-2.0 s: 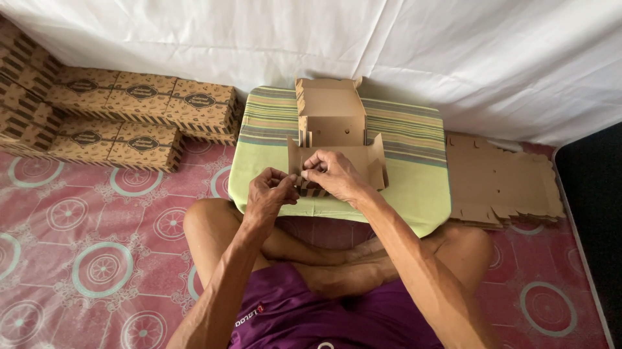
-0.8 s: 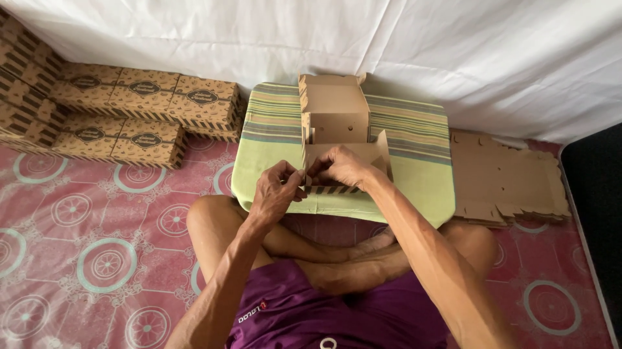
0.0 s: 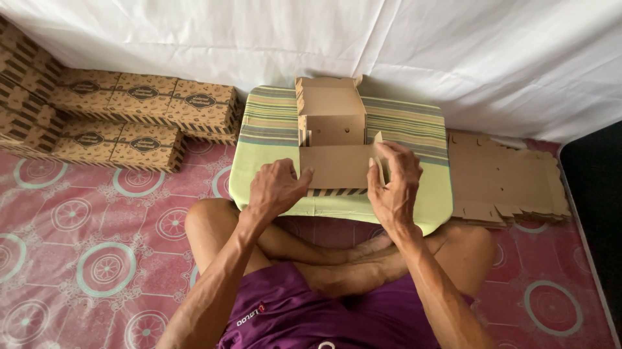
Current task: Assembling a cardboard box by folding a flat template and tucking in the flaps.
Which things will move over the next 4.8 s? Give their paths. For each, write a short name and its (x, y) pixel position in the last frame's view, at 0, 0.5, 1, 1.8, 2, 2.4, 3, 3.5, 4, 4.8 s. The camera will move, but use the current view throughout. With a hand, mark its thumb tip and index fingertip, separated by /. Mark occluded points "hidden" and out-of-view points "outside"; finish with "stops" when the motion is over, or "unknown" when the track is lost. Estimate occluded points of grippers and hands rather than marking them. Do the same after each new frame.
brown cardboard box with striped sides: (334, 143) (335, 145) (342, 148) (350, 145) (350, 147) (344, 145) (347, 148) stops
left hand: (311, 172)/(292, 188) (304, 176)/(297, 188) (296, 141)/(291, 154) (319, 108)/(302, 111) (315, 119)/(300, 122) (308, 143)/(297, 134) (290, 155)/(291, 155) (313, 165)/(304, 175) (307, 168)/(308, 177) (310, 171)/(310, 179)
right hand: (372, 160)/(373, 144) (370, 171)/(380, 154) (379, 166)/(383, 150) (322, 183)/(325, 175) (326, 176)/(328, 165) (318, 167)/(321, 151) (315, 167)/(313, 163) (320, 166)/(319, 165) stops

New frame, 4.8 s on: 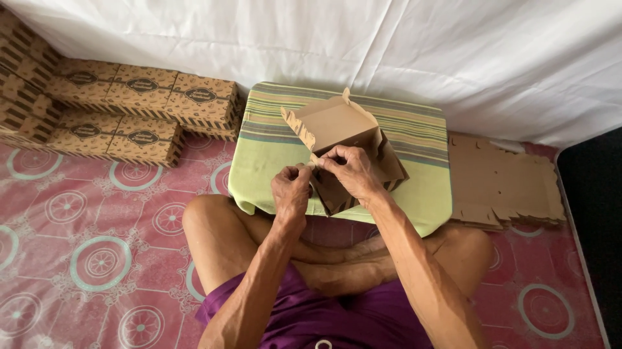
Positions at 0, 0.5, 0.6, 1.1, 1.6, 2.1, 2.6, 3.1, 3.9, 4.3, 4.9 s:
brown cardboard box with striped sides: (348, 146) (348, 146) (348, 146) (348, 148) (348, 148) (346, 148) (346, 149) (316, 149) (307, 141) (311, 145) (311, 146)
left hand: (310, 168)/(310, 176) (311, 166)/(312, 174) (312, 167)/(312, 175) (314, 167)/(312, 177) (307, 162)/(310, 174) (304, 163)/(309, 176) (317, 163)/(305, 171) (276, 146)/(273, 147) (330, 159)/(316, 159) (344, 175)/(329, 186) (339, 184)/(326, 195)
right hand: (319, 164)/(320, 163) (318, 165)/(319, 164) (317, 165)/(319, 164) (313, 160)/(315, 161) (315, 160)/(315, 164) (317, 170)/(312, 173) (366, 141)/(368, 138) (364, 169)/(361, 177) (346, 178)/(343, 188) (349, 171)/(345, 182) (351, 190)/(355, 185)

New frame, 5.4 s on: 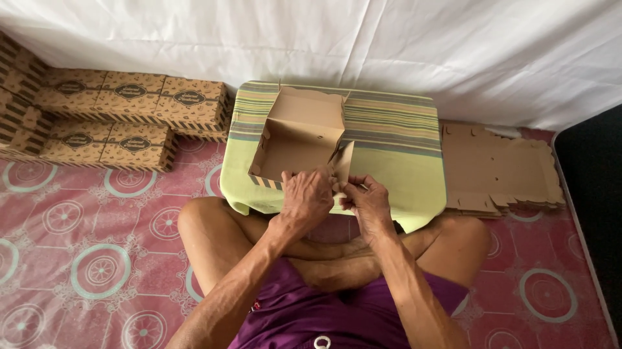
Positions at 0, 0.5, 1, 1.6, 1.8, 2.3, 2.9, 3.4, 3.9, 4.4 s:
left hand: (332, 181)/(324, 190) (331, 179)/(320, 191) (334, 178)/(320, 187) (329, 185)/(325, 193) (330, 184)/(323, 190) (328, 185)/(324, 188) (342, 177)/(321, 198) (329, 196)/(327, 192) (340, 134)/(327, 142) (329, 146)/(326, 150)
right hand: (340, 184)/(345, 180) (342, 186)/(347, 181) (339, 184)/(345, 180) (337, 186)/(342, 182) (341, 183)/(343, 183) (339, 185)/(338, 187) (334, 189)/(331, 185) (341, 168)/(339, 168) (339, 147)/(340, 157) (341, 154)/(339, 158)

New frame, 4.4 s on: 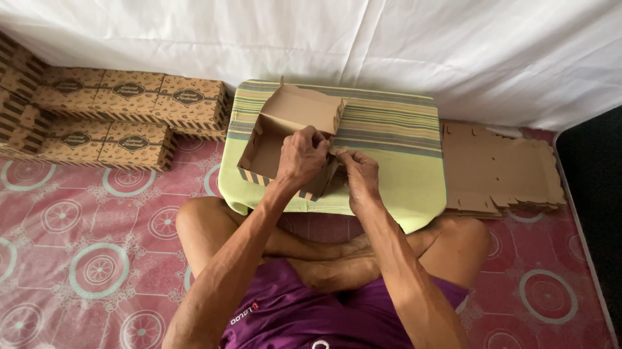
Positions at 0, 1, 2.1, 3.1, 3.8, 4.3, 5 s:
brown cardboard box with striped sides: (294, 140) (291, 141) (291, 142) (288, 139) (308, 131) (313, 134) (315, 134)
left hand: (327, 144)/(324, 148) (323, 150)/(321, 155) (325, 148)/(323, 153) (320, 185)/(310, 190) (287, 178)/(294, 179) (288, 176)/(290, 177) (302, 175)/(302, 172)
right hand: (339, 153)/(337, 157) (335, 152)/(338, 154) (339, 150)/(338, 154) (334, 153)/(325, 159) (326, 168)/(327, 168) (326, 167)/(325, 170) (327, 168)/(323, 170)

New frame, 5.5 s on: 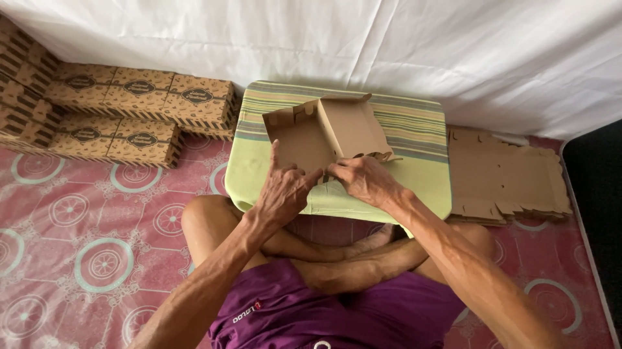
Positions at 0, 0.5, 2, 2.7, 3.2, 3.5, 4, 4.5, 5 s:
brown cardboard box with striped sides: (324, 138) (325, 138) (338, 143) (336, 149) (335, 148) (338, 152) (339, 153) (350, 147) (353, 146)
left hand: (303, 180)/(314, 175) (299, 180)/(300, 180) (286, 146)/(280, 150) (299, 142)/(295, 145) (300, 140)/(294, 143) (308, 157)/(291, 164) (281, 109)/(271, 115) (286, 127)/(278, 117) (287, 117)/(281, 112)
right hand: (333, 173)/(330, 175) (332, 172)/(328, 175) (377, 163)/(362, 150) (363, 159)/(376, 163) (368, 155)/(377, 159) (374, 152)/(380, 152) (379, 149)/(382, 148) (371, 138)/(374, 127) (303, 153)/(306, 146)

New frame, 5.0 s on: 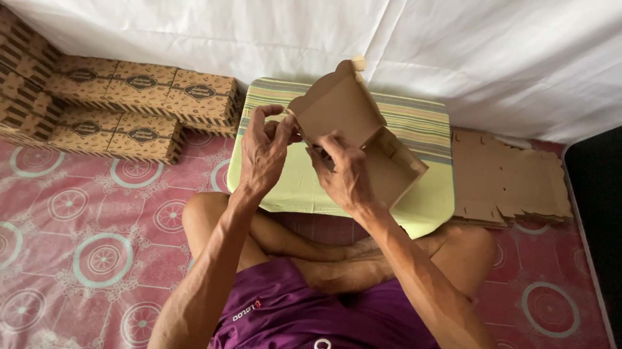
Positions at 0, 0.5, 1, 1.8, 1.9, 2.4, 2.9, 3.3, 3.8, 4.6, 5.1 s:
brown cardboard box with striped sides: (358, 145) (357, 147) (350, 149) (349, 156) (349, 157) (349, 158) (353, 161) (358, 156) stops
left hand: (292, 115)/(286, 109) (287, 109)/(293, 120) (280, 107)/(289, 124) (291, 125)/(292, 119) (290, 125)/(290, 120) (293, 136)/(293, 113) (296, 145)/(302, 128) (290, 135)/(301, 127) (278, 129)/(299, 125) (299, 150)/(289, 156) (291, 148)/(294, 152)
right hand: (307, 151)/(310, 144) (303, 146)/(302, 128) (286, 159)/(281, 143) (353, 86)/(346, 74) (356, 86)/(345, 73) (361, 91)/(352, 65) (354, 99)/(351, 81) (294, 154)/(297, 138) (296, 148)/(294, 143) (298, 146)/(294, 147) (297, 143)/(297, 142)

